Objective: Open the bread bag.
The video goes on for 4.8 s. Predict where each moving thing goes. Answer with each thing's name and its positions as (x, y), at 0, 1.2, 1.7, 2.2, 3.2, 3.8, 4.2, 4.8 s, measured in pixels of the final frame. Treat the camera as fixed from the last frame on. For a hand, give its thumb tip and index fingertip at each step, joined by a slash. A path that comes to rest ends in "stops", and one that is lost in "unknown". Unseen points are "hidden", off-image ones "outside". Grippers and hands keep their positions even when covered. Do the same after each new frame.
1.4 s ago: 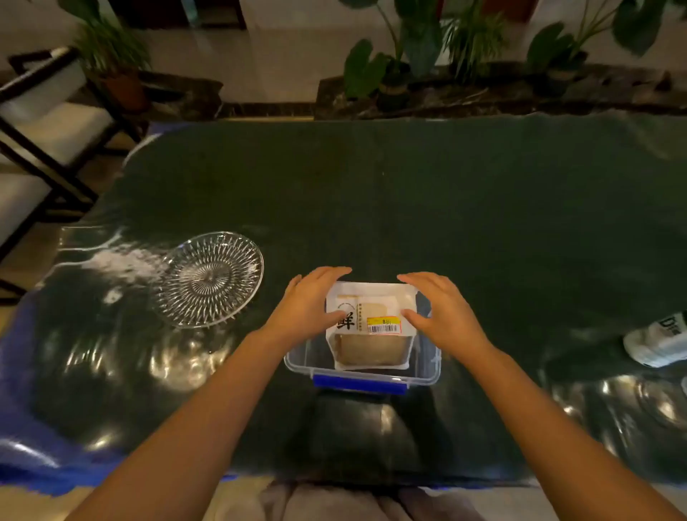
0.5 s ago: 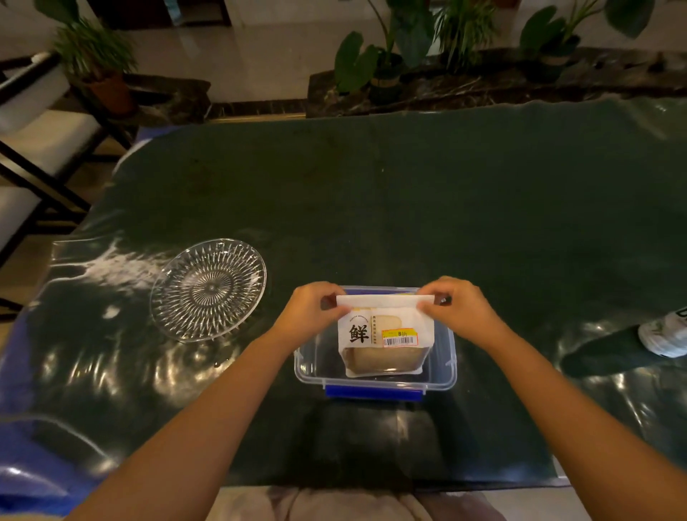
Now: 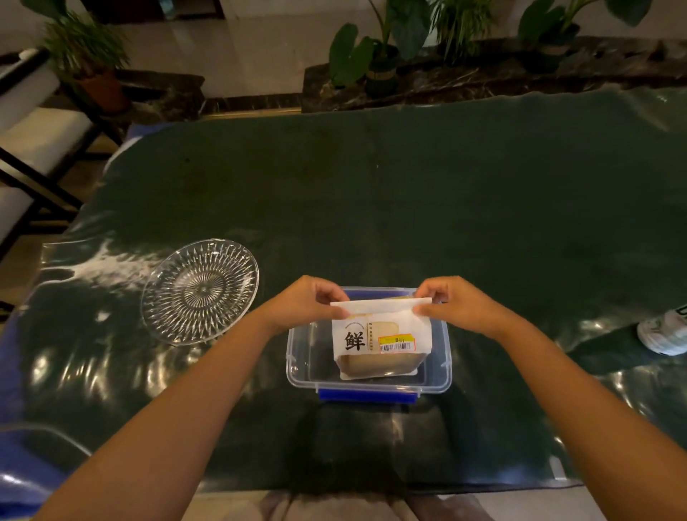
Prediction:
white paper bread bag: (381, 337) (376, 329) (375, 326) (377, 326) (378, 312) (380, 320) (380, 323) (386, 304)
left hand: (348, 315)/(351, 310) (326, 294)/(326, 280) (327, 282)/(330, 274) (334, 281)/(339, 286) (343, 254)/(344, 261) (371, 295)/(368, 273) (356, 289)/(358, 282) (353, 362)/(358, 351)
right hand: (413, 309)/(413, 309) (421, 291)/(427, 299) (416, 276)/(411, 270) (399, 292)/(389, 263) (401, 249)/(401, 256) (389, 267)/(394, 279) (380, 283)/(382, 285) (395, 233)/(398, 235)

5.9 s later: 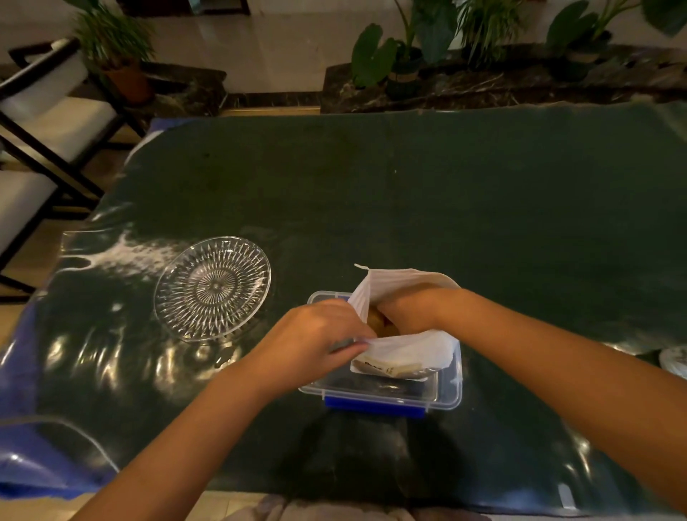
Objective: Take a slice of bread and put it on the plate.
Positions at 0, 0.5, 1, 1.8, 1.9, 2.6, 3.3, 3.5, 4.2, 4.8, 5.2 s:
white paper bread bag: (403, 338) (421, 359) (418, 351) (314, 307) stops
slice of brown bread: hidden hidden hidden (441, 249) (389, 204) outside (32, 193) (48, 194) (132, 207) (151, 224) (116, 208)
slice of brown bread: hidden hidden hidden hidden hidden hidden hidden (154, 224) (144, 250) (161, 253) (184, 259)
left hand: (366, 351)/(376, 343) (379, 374)/(390, 366) (378, 362)/(391, 354) (385, 217)/(359, 132) (365, 196)/(352, 139) (116, 215)/(142, 213) (139, 226)/(162, 227) (155, 231)/(165, 228) (123, 245)/(128, 239) (134, 246)/(153, 244) (164, 247)/(178, 244)
right hand: (391, 329)/(385, 319) (399, 346)/(391, 319) (396, 347)/(377, 323) (417, 194)/(397, 162) (386, 167)/(363, 135) (186, 222)/(200, 196) (191, 219)/(194, 212) (195, 219)/(208, 205) (239, 230)/(232, 214) (240, 237)/(235, 225) (203, 235)/(209, 231)

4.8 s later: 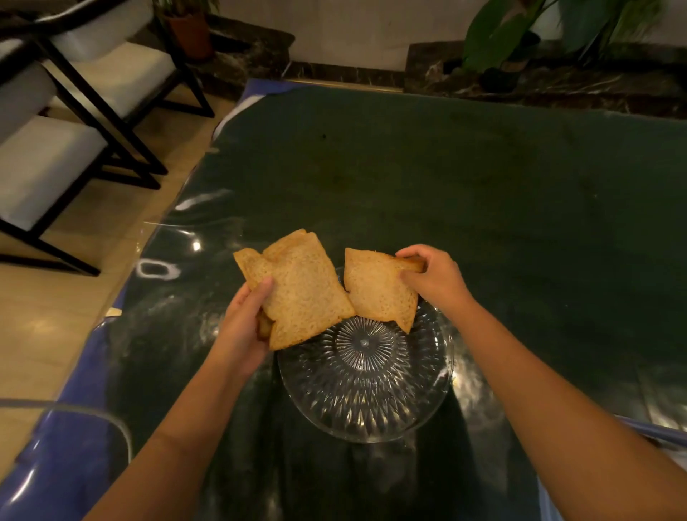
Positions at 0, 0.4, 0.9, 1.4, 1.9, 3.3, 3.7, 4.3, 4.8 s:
slice of brown bread: (304, 292) (346, 311) (376, 327) (395, 350) (441, 340) (428, 328) (424, 338) (431, 329) (431, 329)
slice of brown bread: hidden hidden (364, 266) (354, 284) (316, 283) (302, 295) (331, 315) (398, 383) (415, 407)
left hand: (272, 280)/(283, 270) (322, 291)/(332, 282) (347, 284)/(356, 279) (343, 286)/(348, 278) (301, 277)/(302, 269) (281, 291)/(287, 280) (311, 310)/(320, 296) (368, 366)/(371, 342) (385, 375)/(384, 356)
right hand: (402, 274)/(394, 254) (376, 275)/(377, 267) (402, 307)/(405, 292) (420, 330)/(427, 311) (458, 331)/(465, 315) (463, 322)/(460, 312) (457, 333)/(458, 327) (436, 365)/(440, 362) (443, 409)/(442, 409)

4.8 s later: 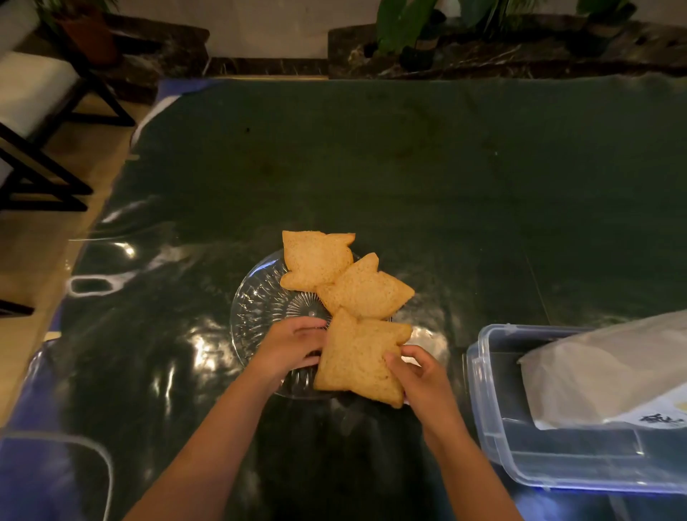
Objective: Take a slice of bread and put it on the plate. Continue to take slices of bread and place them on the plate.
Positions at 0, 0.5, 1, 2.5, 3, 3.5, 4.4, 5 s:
white paper bread bag: (614, 376) (614, 376) (614, 376) outside outside outside (633, 359) (610, 365)
left hand: (333, 336)/(330, 321) (329, 343)/(333, 318) (332, 330)/(331, 315) outside/(666, 302) outside/(632, 312) (652, 444)/(601, 326) (610, 415)/(565, 344) (595, 377)/(524, 304)
right hand: (384, 352)/(383, 352) (380, 356)/(381, 358) (405, 362)/(406, 357) outside unknown

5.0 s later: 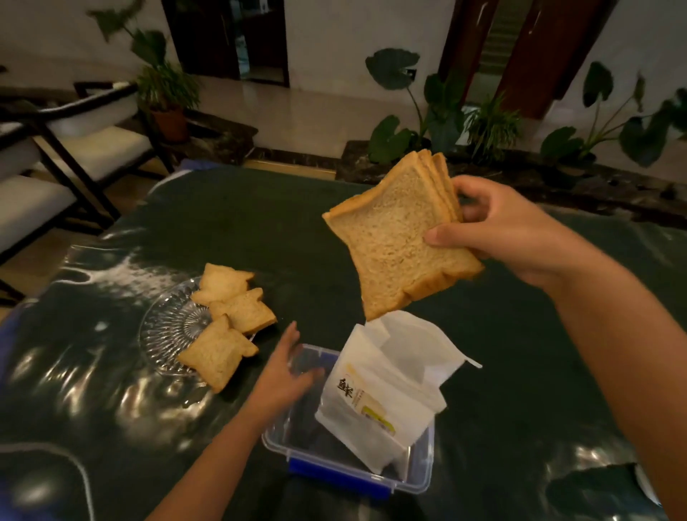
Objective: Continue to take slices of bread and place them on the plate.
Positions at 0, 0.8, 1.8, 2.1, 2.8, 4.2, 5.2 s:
slice of brown bread: (397, 236) (192, 289) (165, 324) (168, 305) (193, 355) (183, 375) (183, 375)
slice of brown bread: hidden hidden (93, 280) (94, 261) (82, 297) (99, 299) (126, 312)
left hand: (325, 372)/(299, 319) (128, 273)/(175, 269) (119, 300)/(132, 297) (121, 279)/(131, 276) (97, 300)/(99, 293) (107, 298)/(126, 298) (83, 287)/(89, 280)
right hand: (418, 242)/(413, 196) (200, 273)/(222, 244) (165, 303)/(178, 296) (166, 299)/(169, 288) (188, 329)/(181, 321) (142, 305)/(148, 308) (169, 314)/(182, 300)

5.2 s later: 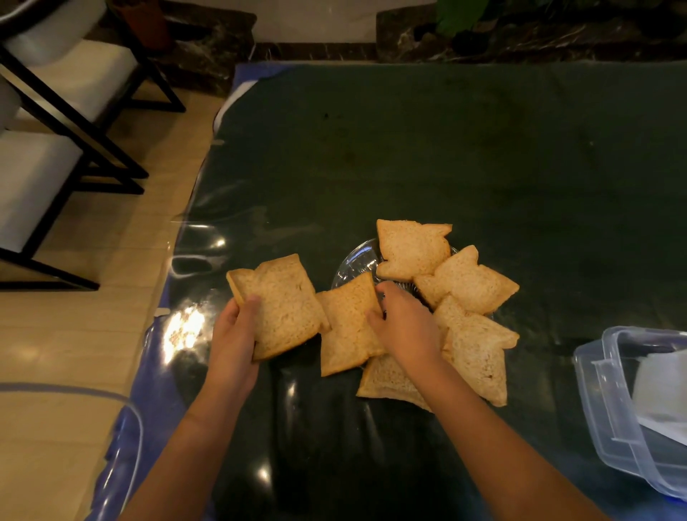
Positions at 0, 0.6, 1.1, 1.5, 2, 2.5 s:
slice of brown bread: (279, 306) (327, 282) (370, 264) (371, 260) (380, 258) (380, 258)
left hand: (255, 293)/(261, 283) (315, 269)/(320, 257) (347, 252)/(350, 239) (349, 247)/(355, 233) (362, 286)/(371, 261) (381, 318)/(382, 286)
right hand: (371, 307)/(377, 283) (383, 275)/(375, 270) (392, 275)/(396, 275) (389, 275)/(400, 280) (419, 293)/(406, 272) (409, 309)/(389, 274)

